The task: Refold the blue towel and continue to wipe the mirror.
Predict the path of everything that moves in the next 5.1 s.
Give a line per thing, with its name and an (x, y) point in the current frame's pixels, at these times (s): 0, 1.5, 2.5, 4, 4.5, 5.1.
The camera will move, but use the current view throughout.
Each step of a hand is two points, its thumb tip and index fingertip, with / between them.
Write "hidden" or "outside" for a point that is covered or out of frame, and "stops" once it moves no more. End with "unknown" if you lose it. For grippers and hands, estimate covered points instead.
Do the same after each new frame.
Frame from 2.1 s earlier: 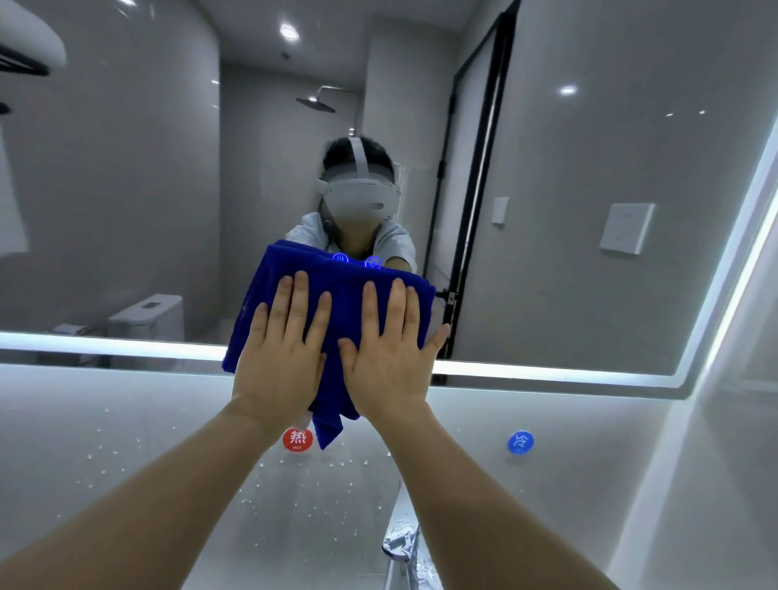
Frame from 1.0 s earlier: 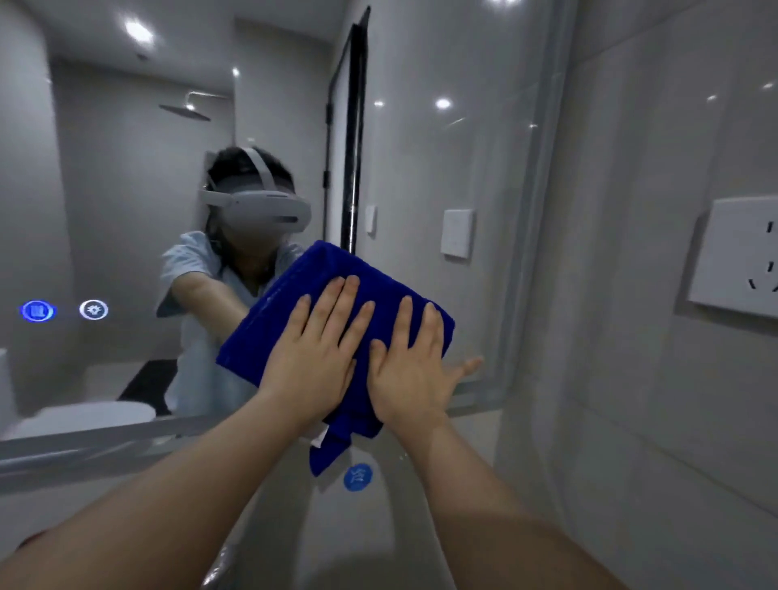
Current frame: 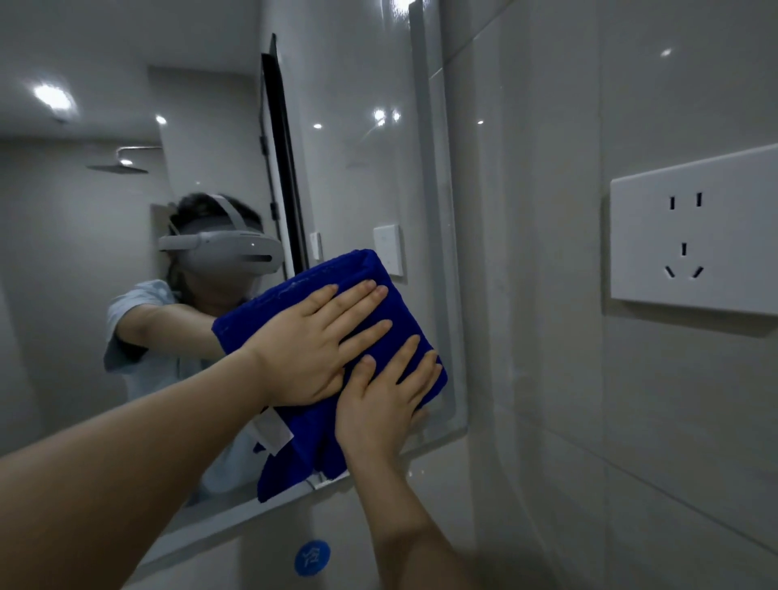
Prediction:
blue towel: (333, 359) (186, 133) outside hidden hidden outside
left hand: (356, 361)/(374, 316) (143, 110)/(186, 36) outside unknown
right hand: (368, 355)/(416, 335) (205, 114)/(279, 91) outside unknown

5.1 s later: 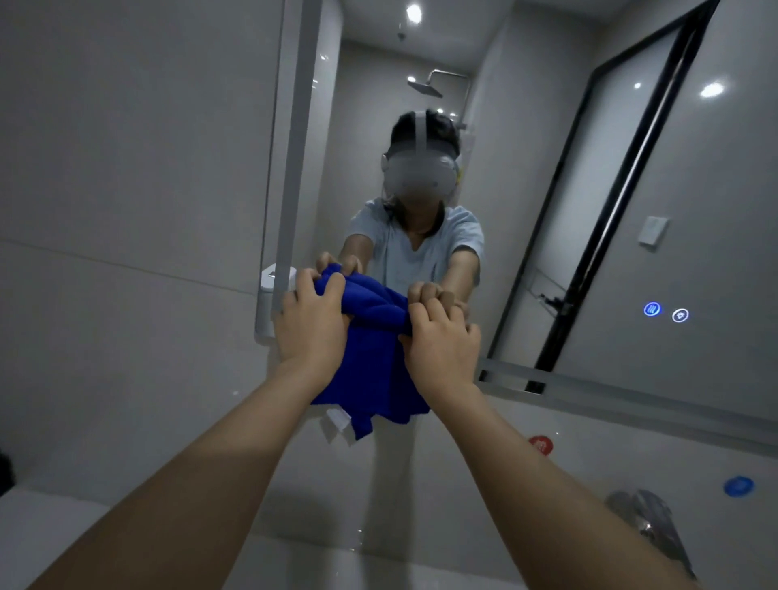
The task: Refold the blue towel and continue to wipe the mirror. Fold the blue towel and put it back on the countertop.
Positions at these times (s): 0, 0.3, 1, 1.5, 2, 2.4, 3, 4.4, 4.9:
blue towel: (372, 348) (383, 422) outside outside outside outside outside outside outside
left hand: (341, 304)/(333, 278) (350, 376)/(344, 371) outside/(391, 536) outside outside outside outside outside outside
right hand: (406, 324)/(411, 308) (420, 396)/(421, 385) outside outside outside outside outside outside outside

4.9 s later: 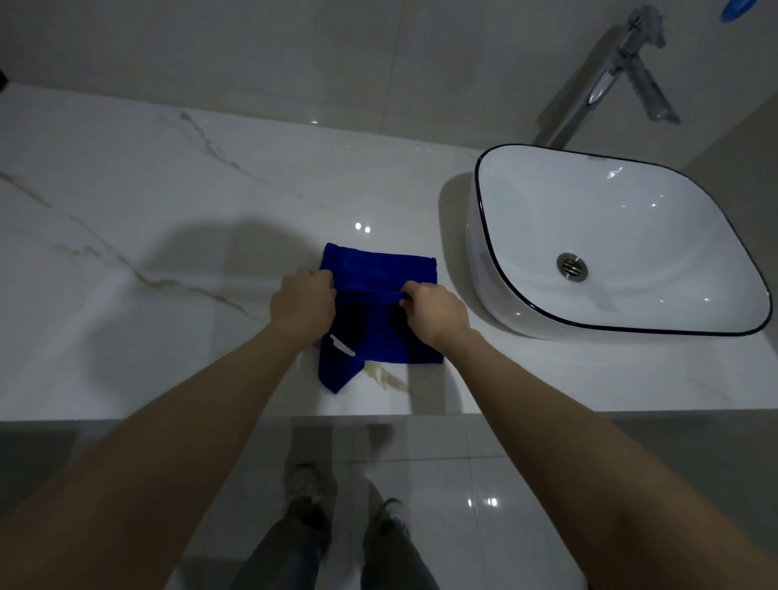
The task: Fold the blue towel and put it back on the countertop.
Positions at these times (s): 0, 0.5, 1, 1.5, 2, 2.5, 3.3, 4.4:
blue towel: (377, 309) (375, 310) (378, 306) (387, 300) (391, 278) (390, 260) (387, 297) (381, 302)
left hand: (325, 282)/(321, 287) (348, 281)/(328, 282) (388, 240)/(384, 242) (382, 224)/(384, 225) (369, 193)/(380, 189) (366, 165)/(370, 159) (350, 246)/(352, 250) (328, 345)/(328, 310)
right hand: (406, 294)/(408, 299) (411, 301)/(400, 297) (392, 306)/(400, 303) (457, 279)/(452, 267) (470, 215)/(455, 198) (458, 163)/(447, 152) (449, 244)/(440, 234) (417, 354)/(418, 344)

